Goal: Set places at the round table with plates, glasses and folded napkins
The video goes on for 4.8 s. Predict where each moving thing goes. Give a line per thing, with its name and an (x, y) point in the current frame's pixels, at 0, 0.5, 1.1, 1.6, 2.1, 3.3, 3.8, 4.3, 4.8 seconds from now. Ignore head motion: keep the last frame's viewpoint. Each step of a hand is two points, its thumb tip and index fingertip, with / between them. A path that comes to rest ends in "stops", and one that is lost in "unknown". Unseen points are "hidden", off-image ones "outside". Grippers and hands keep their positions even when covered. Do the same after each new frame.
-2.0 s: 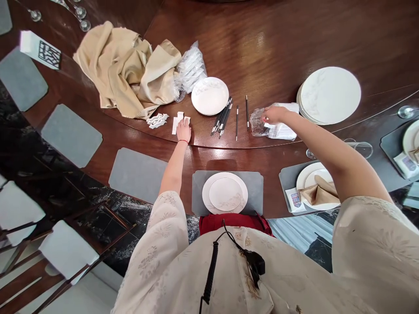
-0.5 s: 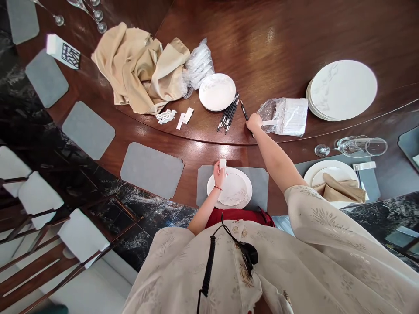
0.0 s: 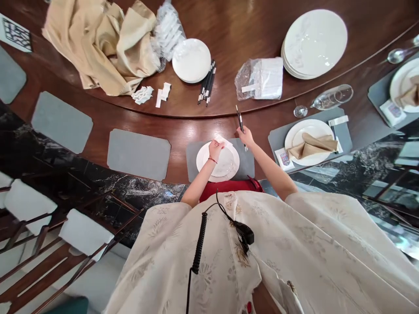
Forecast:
black chopsticks: (241, 125) (254, 150) (256, 143) (252, 152) (233, 160) (233, 167) (241, 162) stops
white chopstick rest: (221, 140) (243, 155) (244, 147) (247, 150) stops
slim white paper packet: hidden hidden hidden hidden hidden hidden hidden (255, 171) (245, 168)
right hand: (235, 128)/(236, 131) (248, 155)/(251, 159) (251, 150)/(253, 150) (248, 148)/(246, 154) (240, 166)/(239, 167) (231, 179)/(232, 179) (241, 169)/(243, 170) (239, 169)/(242, 168) (248, 150)/(238, 155)

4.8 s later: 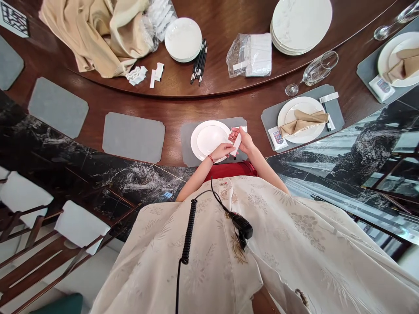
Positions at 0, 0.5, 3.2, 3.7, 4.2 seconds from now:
slim white paper packet: (236, 145) (233, 154) (235, 150) stops
wet wipe packet with purple print: hidden hidden (152, 22) (200, 135) hidden
large wooden turntable: (219, 33) (219, 33) outside outside outside
left hand: (238, 147)/(236, 152) (230, 150)/(229, 146) (152, 42)/(155, 53) (187, 130)/(190, 130) unknown
right hand: (238, 122)/(229, 131) (230, 152)/(232, 152) (262, 87)/(260, 85) (203, 141)/(202, 145) (216, 155)/(215, 155)

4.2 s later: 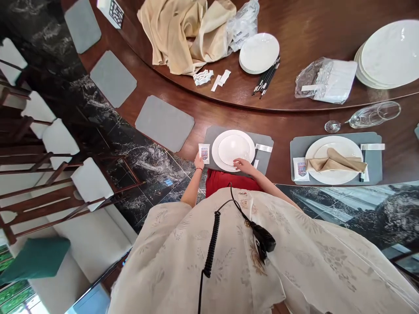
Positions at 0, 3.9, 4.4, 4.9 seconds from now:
beige cloth napkin: hidden (57, 76) (32, 126) outside
right hand: (233, 164)/(232, 163) (48, 91)/(62, 91) outside/(40, 129) (1, 110)/(12, 119)

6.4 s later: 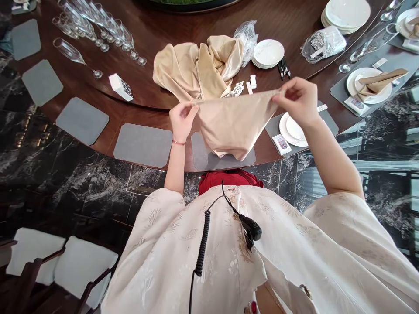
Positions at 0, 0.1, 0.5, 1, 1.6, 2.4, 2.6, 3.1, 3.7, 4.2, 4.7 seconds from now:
beige cloth napkin: (234, 124) (236, 118) (241, 130) (234, 135) (229, 137) (229, 131) stops
left hand: (199, 106)/(196, 106) (205, 96)/(201, 98) (214, 128)/(209, 129) (205, 87)/(205, 86) (215, 158)/(216, 157) (226, 163)/(221, 166) (227, 164)/(222, 166) (221, 163)/(221, 165) (215, 168)/(216, 170) (219, 172)/(218, 169) (217, 169)/(220, 170)

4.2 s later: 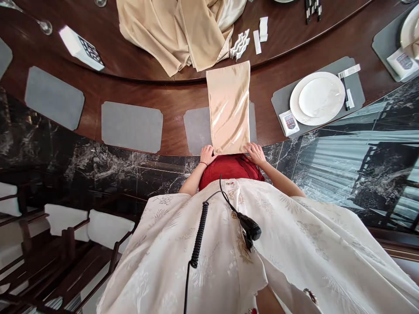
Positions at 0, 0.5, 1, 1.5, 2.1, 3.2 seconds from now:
beige cloth napkin: (229, 109) (229, 107) (228, 119) (227, 127) (227, 123) (222, 143)
left hand: (216, 154)/(215, 151) (214, 152)/(217, 153) (212, 149)/(212, 151) (212, 153)/(210, 153) (205, 141)/(204, 143) (209, 155)/(205, 156)
right hand: (247, 154)/(244, 147) (247, 150)/(241, 149) (246, 146)/(245, 152) (240, 155)/(244, 155) (247, 142)/(247, 144) (238, 157)/(241, 157)

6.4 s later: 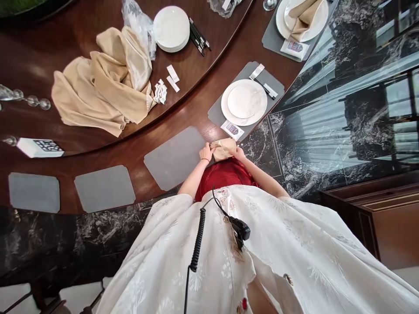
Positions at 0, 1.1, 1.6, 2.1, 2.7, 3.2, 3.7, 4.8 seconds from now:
beige cloth napkin: (224, 149) (219, 152) (226, 152) (241, 134) (246, 100) (241, 105) (245, 107) (245, 107)
large wooden turntable: (98, 57) (98, 57) (98, 57) (98, 57) (98, 57) (98, 57) (98, 57) (68, 3)
left hand: (219, 145)/(215, 145) (221, 146)/(222, 148) (219, 150)/(220, 148) (242, 135)/(243, 127) (244, 101)/(244, 97) (230, 108)/(235, 95) (205, 141)/(204, 132) (132, 150)/(128, 143)
right hand: (228, 151)/(231, 150) (228, 158)/(222, 158) (226, 153)/(228, 151) (239, 124)/(237, 128) (245, 107)/(246, 102) (245, 108)/(246, 105) (250, 112)/(254, 116) (165, 117)/(168, 119)

